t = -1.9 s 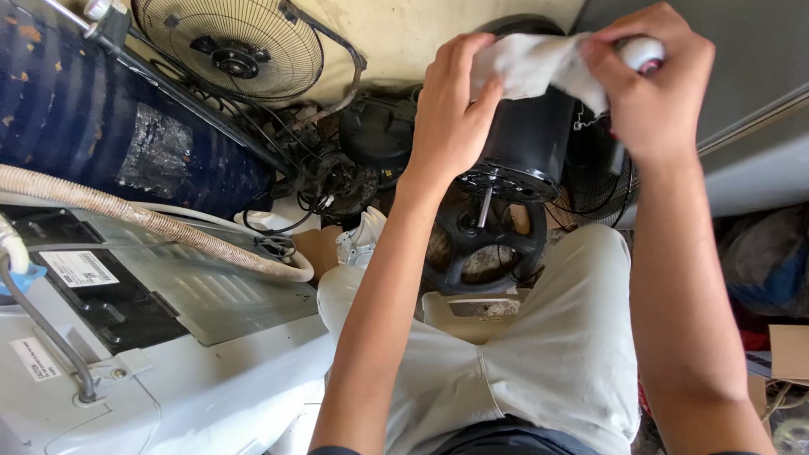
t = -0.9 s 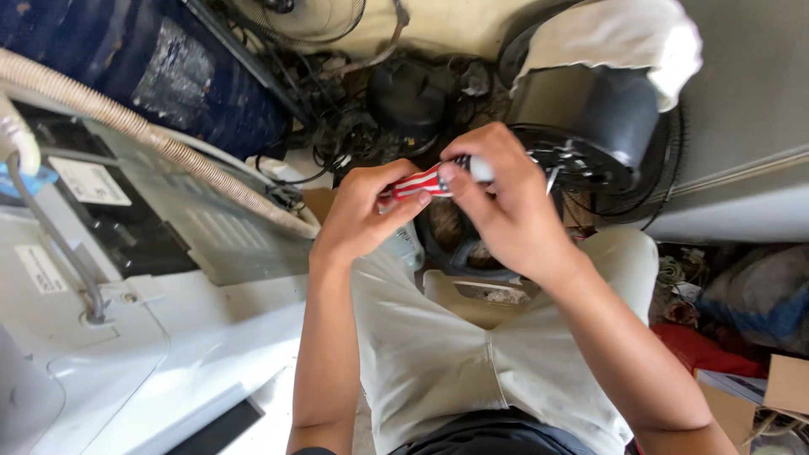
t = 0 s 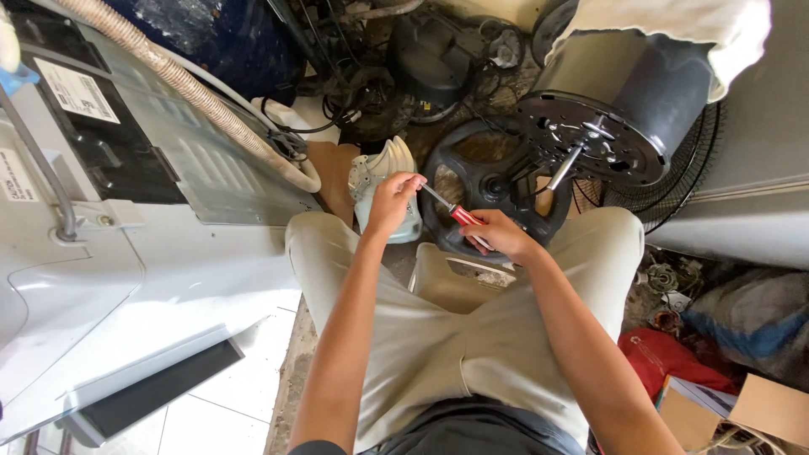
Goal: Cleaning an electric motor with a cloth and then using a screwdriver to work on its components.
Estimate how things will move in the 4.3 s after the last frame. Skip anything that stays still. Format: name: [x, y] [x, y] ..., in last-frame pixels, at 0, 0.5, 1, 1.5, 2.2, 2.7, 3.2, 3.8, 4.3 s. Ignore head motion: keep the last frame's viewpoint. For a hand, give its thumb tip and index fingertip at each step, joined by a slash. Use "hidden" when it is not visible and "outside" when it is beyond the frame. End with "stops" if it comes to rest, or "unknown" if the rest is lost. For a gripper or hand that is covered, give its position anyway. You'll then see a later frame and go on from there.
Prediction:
red and white striped screwdriver: [460, 216] [449, 221] [459, 218] [456, 227] [455, 219] [465, 151] [461, 194] [473, 216] [470, 218]
clear plastic container of screws: [392, 222] [392, 222] [392, 222] [392, 222] [389, 219] [397, 149] [396, 215] [401, 228] [397, 233]
left hand: [418, 181]/[423, 179] [404, 181]/[410, 181] [398, 217]/[399, 218] [415, 240]/[409, 227] [401, 231]/[403, 236] [399, 181]/[402, 187] [417, 263]/[414, 249] [423, 227]/[425, 204] [425, 223]/[434, 216]
right hand: [459, 231]/[469, 239] [446, 237]/[450, 239] [455, 233]/[456, 233] [454, 241]/[455, 240] [453, 233]/[454, 234] [450, 168]/[462, 177] [448, 218]/[454, 217] [453, 240]/[461, 238] [451, 242]/[460, 240]

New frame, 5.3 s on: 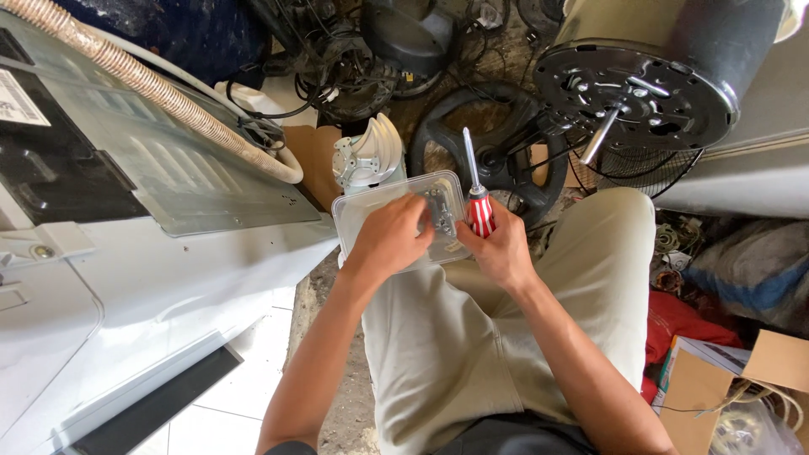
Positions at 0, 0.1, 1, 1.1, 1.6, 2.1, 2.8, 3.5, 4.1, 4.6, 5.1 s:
red and white striped screwdriver: [478, 198] [477, 199] [470, 201] [469, 201] [470, 198] [468, 195] [445, 179] [427, 196] [436, 144] [506, 188] [518, 199]
clear plastic container of screws: [401, 224] [400, 224] [396, 222] [397, 222] [396, 222] [397, 217] [396, 195] [387, 209] [386, 194] stops
left hand: [430, 229]/[422, 223] [424, 234]/[417, 233] [405, 216]/[414, 216] [403, 213]/[414, 215] [384, 215]/[395, 214] [397, 210]/[406, 213] [384, 179]/[384, 175] [391, 159]/[391, 157] [433, 182]/[434, 175] [475, 220]/[480, 215] [489, 203]/[488, 217]
right hand: [460, 228]/[471, 227] [460, 230]/[471, 228] [452, 233]/[464, 231] [453, 232]/[464, 230] [454, 230]/[464, 229] [453, 226]/[463, 226] [436, 201]/[443, 197] [418, 212]/[424, 212] [426, 167]/[435, 173] [483, 221]/[487, 218] [490, 227]/[497, 223]

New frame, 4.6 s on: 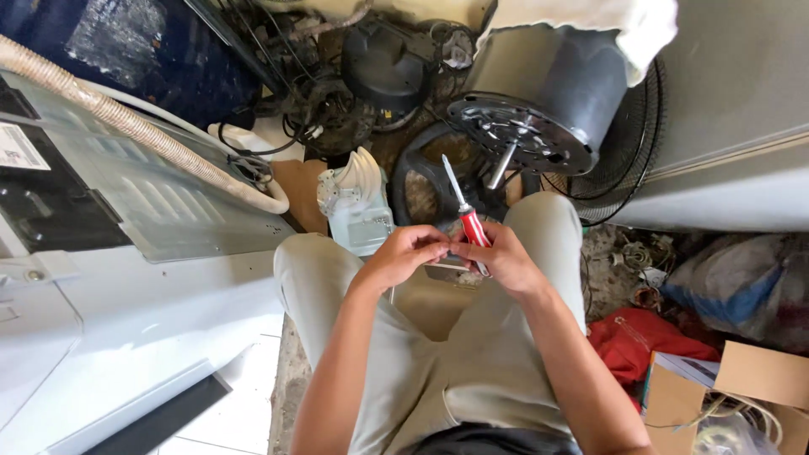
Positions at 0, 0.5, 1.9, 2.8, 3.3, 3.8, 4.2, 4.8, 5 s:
red and white striped screwdriver: [468, 217] [480, 225] [515, 228] [572, 242] [607, 195] [616, 194] [619, 197] [701, 88] hidden
small metal screw: hidden hidden hidden hidden [466, 173] [477, 151] [478, 150] hidden hidden
left hand: [445, 249]/[450, 244] [458, 233]/[459, 245] [500, 235]/[511, 231] [483, 186]/[489, 182] [470, 164]/[473, 167] [495, 164]/[493, 149] [494, 156]/[495, 148] stops
right hand: [451, 249]/[455, 246] [459, 254]/[465, 249] [509, 242]/[517, 239] [530, 230]/[532, 232] [549, 175]/[572, 199] [550, 175]/[575, 196] [553, 179]/[581, 199] [635, 121]/[655, 124] [627, 83]/[643, 89]

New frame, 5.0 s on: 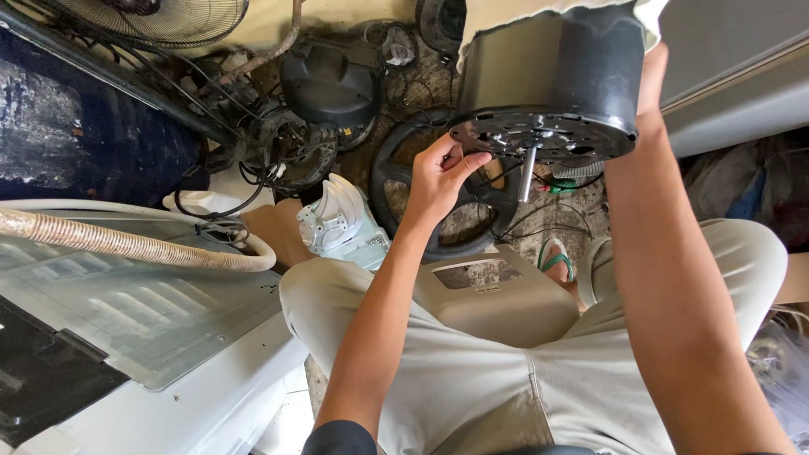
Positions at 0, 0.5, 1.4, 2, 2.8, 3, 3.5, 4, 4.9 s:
red and white striped screwdriver: hidden hidden [632, 167] [508, 255] [510, 253] [515, 254] stops
small metal screw: hidden hidden [439, 179] [450, 181] [469, 184] [478, 187] [481, 185] [475, 189] [470, 194]
left hand: [485, 155]/[479, 134] [496, 159]/[490, 149] [436, 171]/[446, 146] [438, 166]/[453, 168] [462, 188]/[473, 173] [473, 187]/[484, 181] [479, 185]/[483, 171] [479, 190]/[478, 180] [474, 195]/[476, 187]
right hand: [607, 45]/[626, 48] [596, 34]/[606, 50] [582, 169]/[601, 164] [493, 286]/[483, 265] [506, 284]/[501, 287] [509, 286]/[507, 289] [514, 286]/[513, 285] [515, 288]/[516, 290] [522, 284]/[521, 242]

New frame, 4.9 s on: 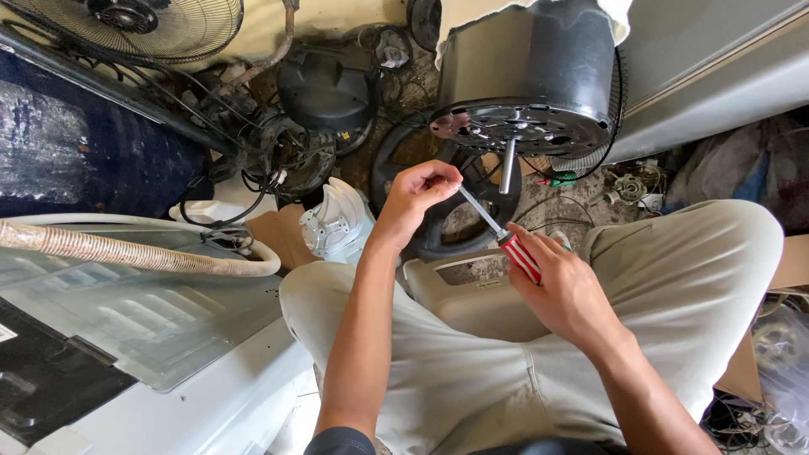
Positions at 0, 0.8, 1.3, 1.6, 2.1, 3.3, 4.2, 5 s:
red and white striped screwdriver: [509, 243] [498, 243] [489, 242] [483, 235] [479, 230] [477, 231] [475, 231] [470, 229]
small metal screw: [458, 186] [459, 168] [460, 159] [464, 156] [465, 148] stops
left hand: [461, 186]/[463, 179] [438, 159]/[445, 151] [468, 151]/[466, 155] [464, 148]/[461, 148] [461, 145]/[458, 147] stops
right hand: [513, 273]/[511, 231] [507, 259]/[491, 247] [499, 259]/[484, 247] [492, 253]/[476, 242] [482, 247]/[470, 239] [480, 246]/[468, 240] [478, 247]/[465, 241] [476, 244]/[461, 237]

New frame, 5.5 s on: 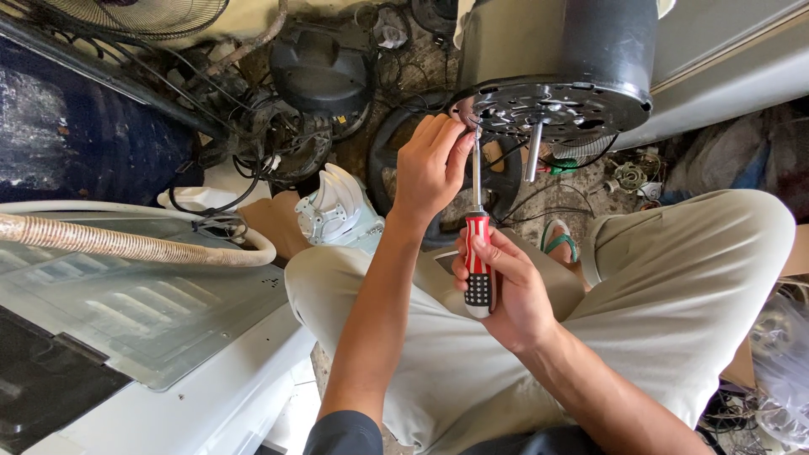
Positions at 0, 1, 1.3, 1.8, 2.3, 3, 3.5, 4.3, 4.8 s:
right hand: [479, 236]/[460, 230] [485, 229]/[460, 231] [486, 228]/[461, 227] [475, 230]/[459, 226] [488, 226]/[461, 228] [484, 222]/[460, 225] stops

